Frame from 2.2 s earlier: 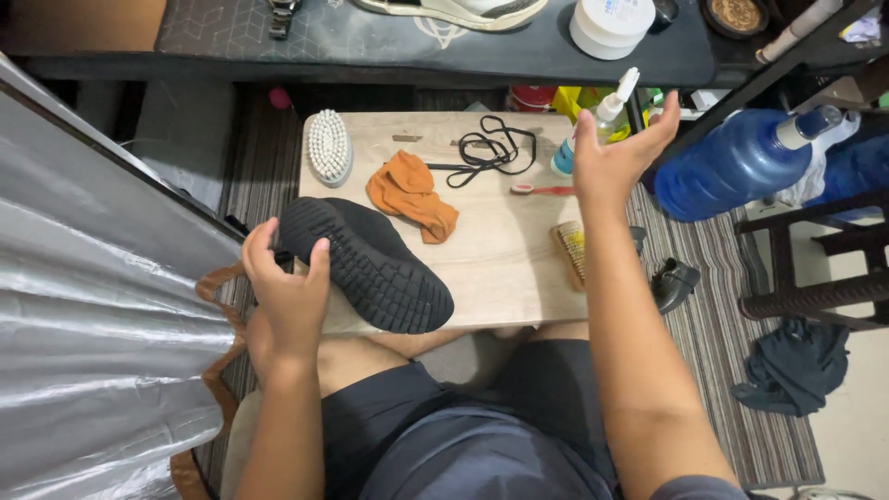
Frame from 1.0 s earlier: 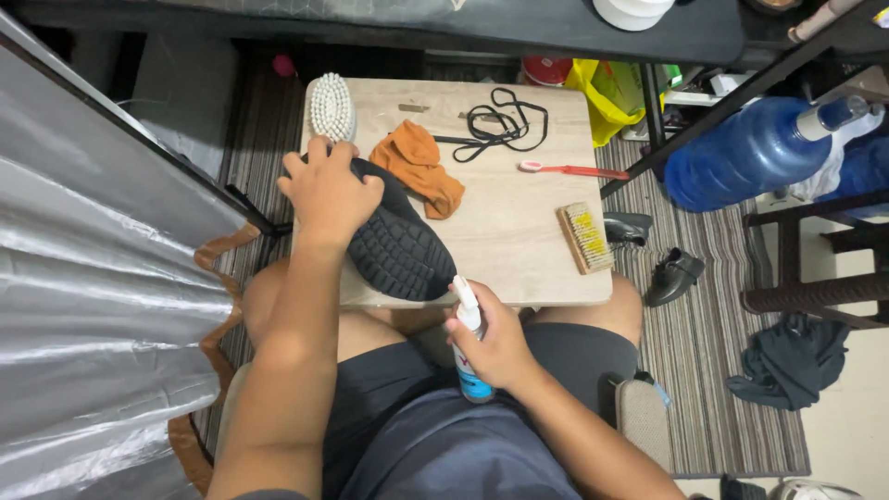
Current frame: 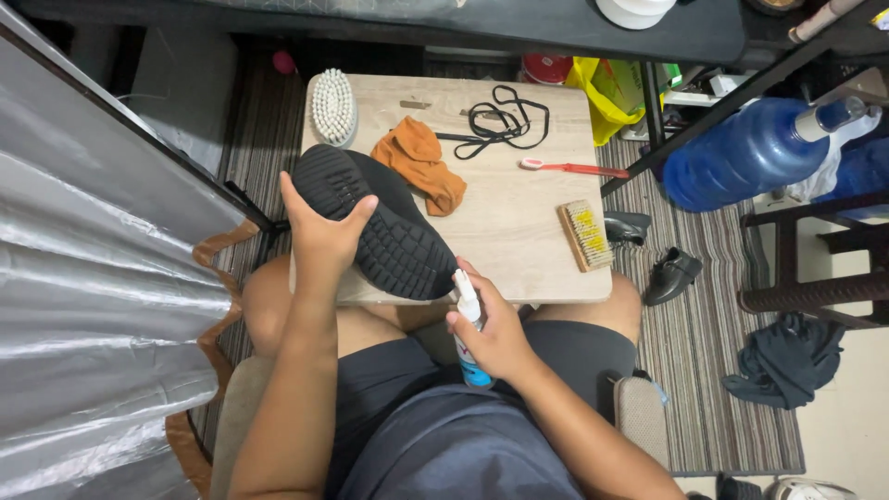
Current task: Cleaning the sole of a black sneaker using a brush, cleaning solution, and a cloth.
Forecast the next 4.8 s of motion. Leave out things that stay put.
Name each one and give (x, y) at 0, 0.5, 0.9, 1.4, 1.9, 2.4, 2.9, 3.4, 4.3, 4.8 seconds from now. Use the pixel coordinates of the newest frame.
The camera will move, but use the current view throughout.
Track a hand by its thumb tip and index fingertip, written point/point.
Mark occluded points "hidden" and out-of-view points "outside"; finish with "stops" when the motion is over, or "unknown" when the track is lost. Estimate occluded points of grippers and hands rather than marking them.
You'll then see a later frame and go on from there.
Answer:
black sneaker: (375, 225) (386, 231) (391, 256) (389, 264) (390, 265) (387, 265) (389, 264) (388, 262) (381, 257) (377, 262)
spray bottle with blue label: (472, 335) (480, 333) (487, 314) (492, 313) (499, 334) (499, 334) (498, 336) (503, 344) (535, 140) (532, 142)
left hand: (375, 197)/(283, 168) (384, 188)/(324, 153) (371, 226)/(319, 223) (366, 241)/(312, 263) (397, 259)/(381, 239) (418, 320)/(413, 230) (417, 310)/(409, 232) (417, 309)/(406, 232) (409, 305)/(395, 229) (422, 316)/(399, 222)
right hand: (446, 315)/(452, 276) (457, 304)/(470, 268) (485, 274)/(488, 245) (489, 266)/(484, 244) (489, 294)/(486, 276) (496, 289)/(483, 272) (491, 291)/(479, 278) (490, 303)/(480, 291) (526, 122)/(552, 90) (547, 241)/(615, 209)

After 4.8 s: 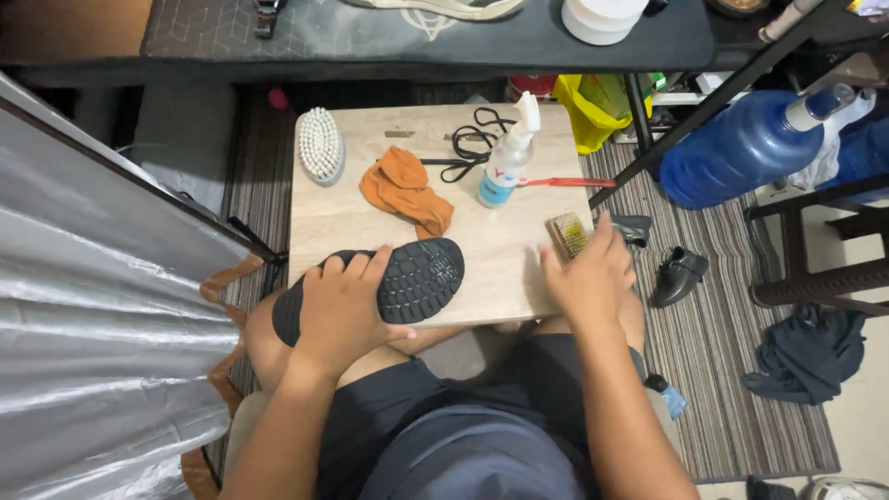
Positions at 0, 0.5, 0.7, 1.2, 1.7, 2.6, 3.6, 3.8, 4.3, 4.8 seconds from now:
black sneaker: (368, 286) (363, 293) (362, 295) (346, 298) (340, 297) (338, 293) (338, 298) (339, 293) stops
wooden brush with yellow bristles: (572, 242) (538, 262) (491, 271) (429, 283) (394, 217) (387, 214) (425, 280) (419, 252) (415, 234) (414, 252)
left hand: (416, 337)/(388, 245) (417, 328)/(375, 251) (415, 329)/(373, 251) (397, 330)/(350, 264) (395, 331)/(350, 269) (386, 325)/(346, 271) (389, 274)/(367, 251) (378, 262)/(364, 251) (398, 324)/(364, 241) (397, 322)/(361, 251)
right hand: (539, 252)/(605, 215) (532, 283)/(589, 226) (482, 268)/(525, 226) (424, 300)/(435, 260) (383, 227)/(386, 195) (385, 225)/(384, 194) (419, 293)/(432, 255) (412, 264)/(427, 226) (408, 248)/(418, 208) (410, 266)/(420, 226)

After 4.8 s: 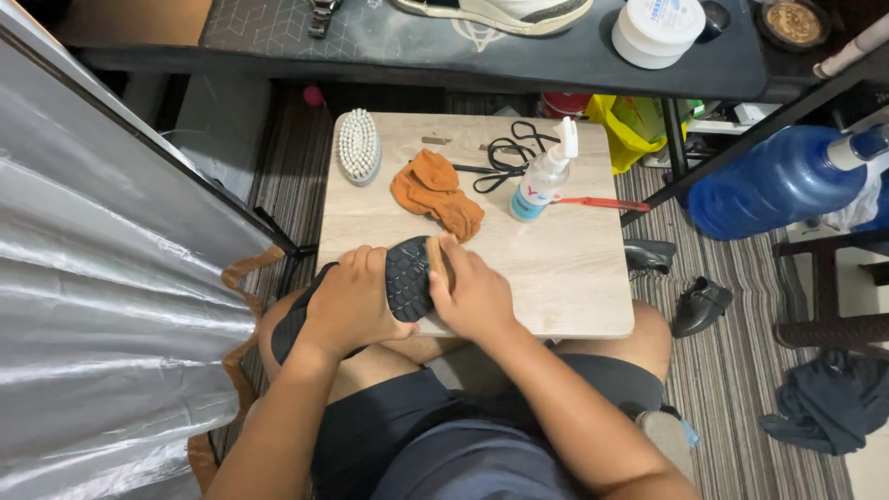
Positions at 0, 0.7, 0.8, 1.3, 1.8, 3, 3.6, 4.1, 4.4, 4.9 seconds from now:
black sneaker: (360, 293) (363, 288) (382, 282) (395, 283) stops
wooden brush with yellow bristles: (438, 262) (459, 287) (485, 286) (477, 268) (487, 275) (486, 286) (542, 285) stops
red toothbrush: (594, 201) (594, 201) (594, 201) (594, 201) (594, 201) (594, 201) (594, 201) (584, 204) (594, 224) (579, 177)
left hand: (413, 330)/(383, 256) (413, 324)/(390, 246) (432, 318)/(412, 238) (445, 322)/(428, 245) (448, 321)/(428, 245) (450, 311)/(425, 238) (445, 315)/(425, 240) stops
right hand: (432, 276)/(444, 236) (455, 297)/(462, 256) (478, 294)/(492, 252) (471, 276)/(486, 239) (483, 286)/(499, 248) (484, 298)/(494, 261) (570, 281)/(558, 280) (591, 214)/(586, 199) (597, 241)/(603, 235) (577, 196)/(589, 190)

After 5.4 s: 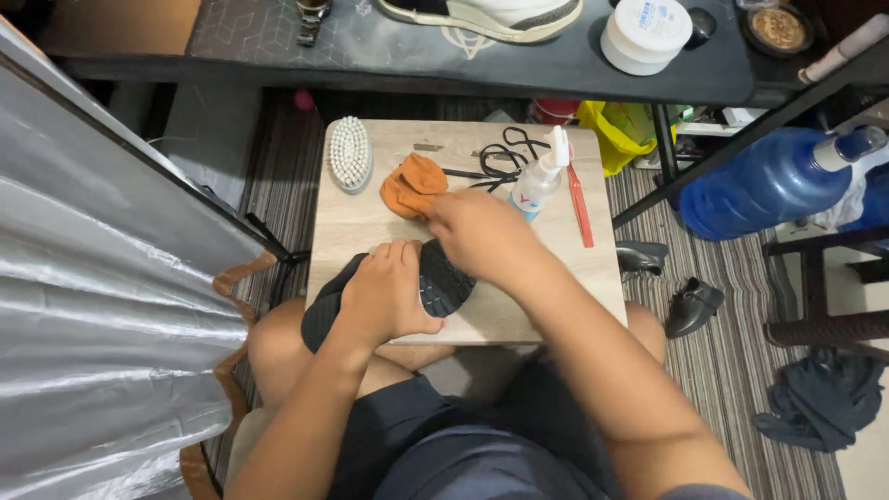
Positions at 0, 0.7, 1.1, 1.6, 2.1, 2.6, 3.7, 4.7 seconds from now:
wooden brush with yellow bristles: (539, 287) (539, 287) (539, 287) (539, 287) (535, 288) (480, 300) (483, 271) (479, 250)
orange cloth: (414, 189) (407, 124) (416, 163) stops
left hand: (443, 325)/(417, 245) (445, 324)/(419, 248) (446, 326)/(419, 249) (439, 323)/(418, 241) (441, 324)/(421, 244) (441, 329)/(424, 247) (451, 332)/(435, 240) (447, 331)/(430, 245)
right hand: (437, 223)/(431, 210) (414, 145)/(420, 128) (451, 244)/(466, 234) (519, 331)/(576, 274) (537, 292)/(591, 238) (470, 319)/(485, 286) (479, 275)/(489, 251) (483, 251)/(488, 229)

